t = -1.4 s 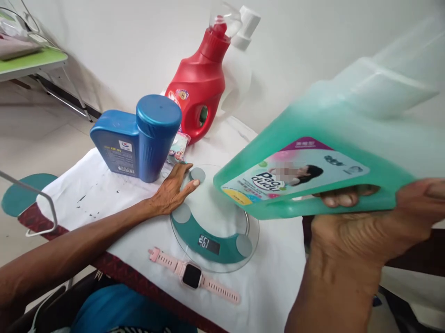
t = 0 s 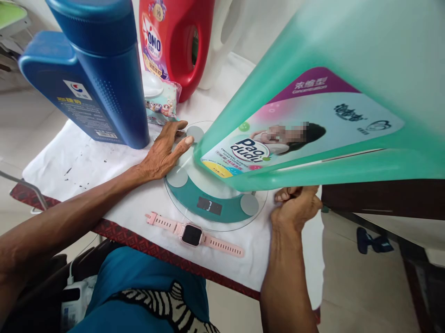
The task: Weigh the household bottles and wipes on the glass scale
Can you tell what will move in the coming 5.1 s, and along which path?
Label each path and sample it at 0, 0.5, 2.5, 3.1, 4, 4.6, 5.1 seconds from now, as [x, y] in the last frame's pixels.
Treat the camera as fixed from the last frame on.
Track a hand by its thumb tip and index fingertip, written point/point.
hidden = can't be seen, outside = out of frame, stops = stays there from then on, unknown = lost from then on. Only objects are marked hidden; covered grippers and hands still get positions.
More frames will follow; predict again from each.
white detergent bottle with green label: [224, 37] [224, 37] [224, 37] [227, 1] [372, 88] [325, 107] [325, 107]
right hand: [323, 172]/[293, 196] [312, 171]/[291, 195] outside outside unknown

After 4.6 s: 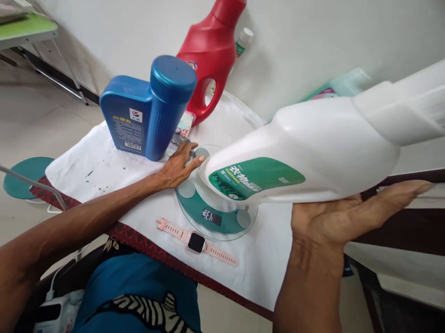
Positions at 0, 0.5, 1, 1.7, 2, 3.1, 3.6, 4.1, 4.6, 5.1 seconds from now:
white detergent bottle with green label: [313, 153] [313, 153] [313, 153] [313, 153] [301, 152] [303, 81] [293, 92] stops
pack of wet wipes: [185, 126] [185, 126] [185, 126] [185, 126] [185, 126] [185, 126] [185, 126] [191, 129] [205, 129] [219, 130]
right hand: [414, 173]/[370, 144] [297, 204]/[275, 212] [286, 201]/[272, 210] [313, 196]/[288, 201] [388, 180]/[326, 162] [366, 79]/[331, 89] [334, 85]/[324, 94] [178, 127]/[186, 106] [163, 123]/[170, 115] [215, 140]/[235, 125]

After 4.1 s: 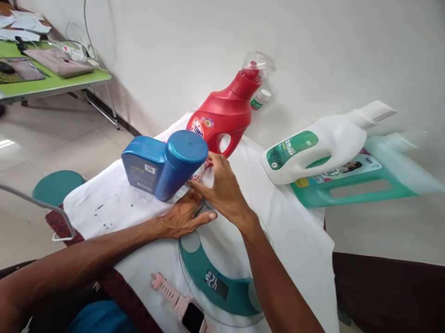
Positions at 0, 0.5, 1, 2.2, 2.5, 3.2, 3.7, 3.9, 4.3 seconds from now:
pack of wet wipes: [202, 176] [217, 177] [231, 178] [241, 233] [241, 233] [232, 226] [300, 206] [307, 201] [296, 197]
left hand: [217, 214]/[217, 196] [215, 215]/[216, 198] [213, 212]/[212, 200] [210, 200]/[210, 192] [210, 201]/[211, 193] [210, 201]/[208, 192] [210, 201]/[208, 190] [210, 201]/[209, 191] [210, 202]/[209, 194]
right hand: [189, 176]/[199, 156] [176, 164]/[184, 157] [225, 192]/[248, 181] [288, 260]/[279, 277] [287, 260]/[280, 280] [226, 249]/[253, 221] [293, 210]/[319, 210] [297, 200]/[328, 203] [284, 176]/[309, 175]

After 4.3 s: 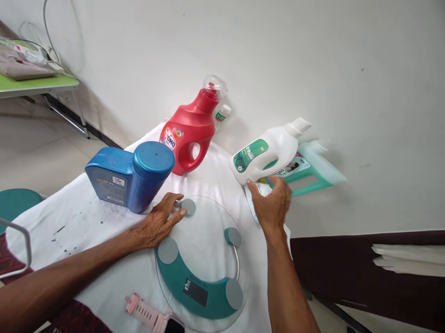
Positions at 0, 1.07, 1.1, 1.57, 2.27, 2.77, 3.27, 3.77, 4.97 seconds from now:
pack of wet wipes: [256, 196] [275, 209] stops
red OMO detergent bottle: [190, 132] [267, 146] [271, 152] [294, 235] [277, 223] [277, 223] [277, 223] [260, 235] [264, 168]
right hand: [245, 179]/[263, 176] [305, 152]/[271, 171] [319, 161]/[277, 178] [371, 302]/[306, 275] [305, 302]/[266, 284] [275, 281]/[253, 289] [270, 279]/[249, 286] [296, 283]/[280, 288] [271, 168]/[281, 182]

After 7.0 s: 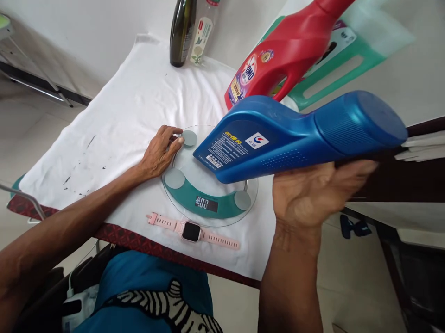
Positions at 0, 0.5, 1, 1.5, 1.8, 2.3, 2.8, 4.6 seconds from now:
blue plastic bottle: [285, 139] [292, 137] [292, 137] [268, 138] [351, 143] [312, 127] [311, 109] [340, 106]
clear bottle with white cap: [204, 32] [204, 32] [204, 32] [204, 32] [204, 32] [204, 32] [204, 32] [251, 138]

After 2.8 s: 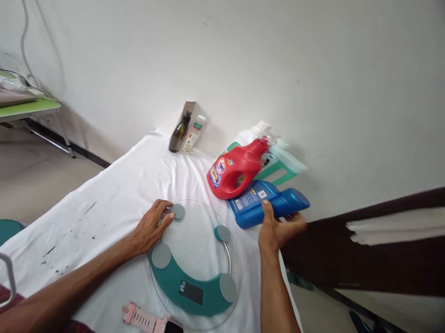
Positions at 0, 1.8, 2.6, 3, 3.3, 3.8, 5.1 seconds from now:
blue plastic bottle: [266, 203] [281, 206] stops
clear bottle with white cap: [194, 134] [226, 226] [225, 221] [225, 221] [225, 221] [225, 221] [247, 196]
right hand: [266, 198]/[291, 204] [232, 214]/[234, 210] [266, 262]/[247, 246] [259, 262]/[243, 241] [260, 267]/[244, 238] [255, 269]/[241, 235] [249, 185]/[259, 184]

